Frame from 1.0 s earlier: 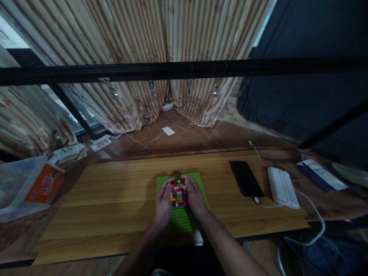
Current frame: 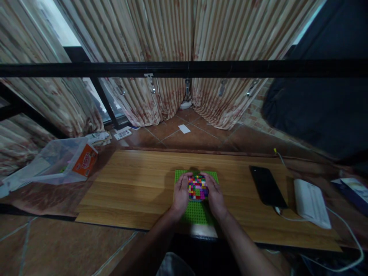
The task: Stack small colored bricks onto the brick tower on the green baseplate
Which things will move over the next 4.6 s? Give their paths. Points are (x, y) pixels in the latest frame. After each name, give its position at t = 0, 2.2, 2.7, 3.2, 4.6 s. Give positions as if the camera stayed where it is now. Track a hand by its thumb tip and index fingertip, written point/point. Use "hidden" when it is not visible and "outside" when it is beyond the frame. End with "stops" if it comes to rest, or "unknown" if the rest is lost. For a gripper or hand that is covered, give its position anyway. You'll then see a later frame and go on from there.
left hand: (187, 177)/(193, 175) (216, 183)/(210, 171) (186, 192)/(182, 177) (204, 211)/(190, 186) (189, 188)/(189, 178)

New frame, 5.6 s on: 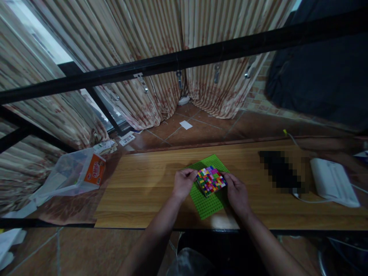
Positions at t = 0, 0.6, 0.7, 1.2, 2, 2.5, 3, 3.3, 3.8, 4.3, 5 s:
left hand: (198, 172)/(200, 176) (197, 171)/(200, 175) (198, 172)/(200, 175) (186, 172)/(187, 178) (200, 198)/(197, 196) (210, 214)/(209, 210) (202, 203)/(202, 201) (194, 200)/(195, 196) (189, 191)/(188, 190) (192, 185)/(192, 184) (198, 170)/(202, 167)
right hand: (226, 175)/(219, 173) (226, 175)/(219, 174) (226, 175)/(219, 174) (227, 180)/(224, 174) (211, 196)/(212, 173) (210, 211)/(208, 208) (217, 179)/(214, 180) (206, 171)/(206, 173) (205, 173)/(206, 176) (206, 172)/(206, 175) (223, 176)/(220, 176)

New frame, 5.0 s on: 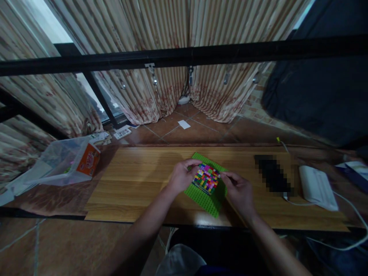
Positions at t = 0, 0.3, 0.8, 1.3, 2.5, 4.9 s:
left hand: (198, 168)/(202, 165) (203, 170)/(209, 170) (205, 170)/(209, 172) stops

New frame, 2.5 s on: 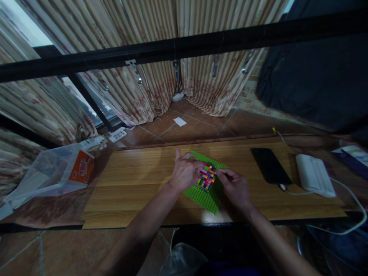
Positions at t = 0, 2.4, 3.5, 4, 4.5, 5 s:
right hand: (218, 172)/(215, 173) (217, 173)/(213, 173) (217, 180)/(218, 171) (218, 179)/(217, 170) (221, 184)/(220, 179) (224, 185)/(222, 181)

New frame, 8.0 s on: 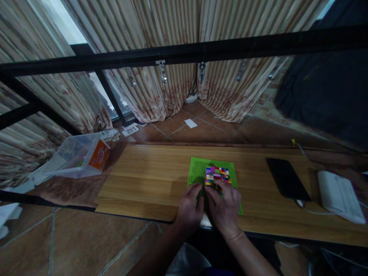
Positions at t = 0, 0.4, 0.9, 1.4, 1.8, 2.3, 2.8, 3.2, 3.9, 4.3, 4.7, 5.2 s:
small yellow brick: hidden hidden hidden hidden hidden hidden hidden (225, 188) (232, 196) (231, 195) (227, 182) (209, 175)
left hand: (202, 197)/(205, 186) (204, 200)/(206, 186) (202, 200)/(205, 185) (203, 202)/(205, 185) (203, 200)/(206, 185) (206, 199)/(207, 183) (207, 195)/(209, 182) (205, 195)/(206, 182) (212, 189)/(215, 184) (212, 189)/(216, 186) (209, 187)/(212, 182) (208, 179)/(212, 173)
right hand: (211, 192)/(206, 189) (213, 200)/(208, 193) (210, 202)/(205, 187) (211, 205)/(204, 187) (211, 206)/(206, 188) (224, 195)/(221, 186) (222, 191)/(216, 187) (229, 192)/(225, 189) (234, 199)/(233, 196) (232, 198)/(229, 192) (230, 186)/(225, 182) (213, 172)/(209, 173)

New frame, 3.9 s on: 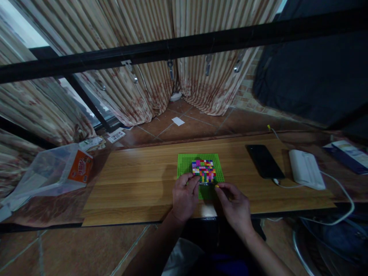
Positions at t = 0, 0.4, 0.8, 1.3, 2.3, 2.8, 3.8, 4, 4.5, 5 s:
small yellow brick: (217, 186) (215, 185) (210, 174) (194, 170) (195, 171) hidden hidden hidden hidden hidden
small green brick: hidden hidden hidden hidden hidden hidden hidden (201, 169) (200, 179) (206, 207)
left hand: (198, 183)/(200, 178) (197, 183)/(202, 179) (194, 181)/(197, 176) (193, 174)/(196, 167) (194, 176)/(196, 169) (193, 184)/(193, 174) (196, 179)/(194, 172) (193, 178)/(192, 171) (200, 183)/(201, 181) (205, 211)/(206, 213)
right hand: (218, 189)/(218, 186) (216, 188)/(214, 183) (212, 177)/(208, 174) (197, 167)/(193, 168) (198, 171)/(193, 169) (205, 184)/(201, 179) (204, 183)/(201, 181) (206, 172)/(204, 171) (202, 181)/(203, 177) (207, 208)/(205, 210)

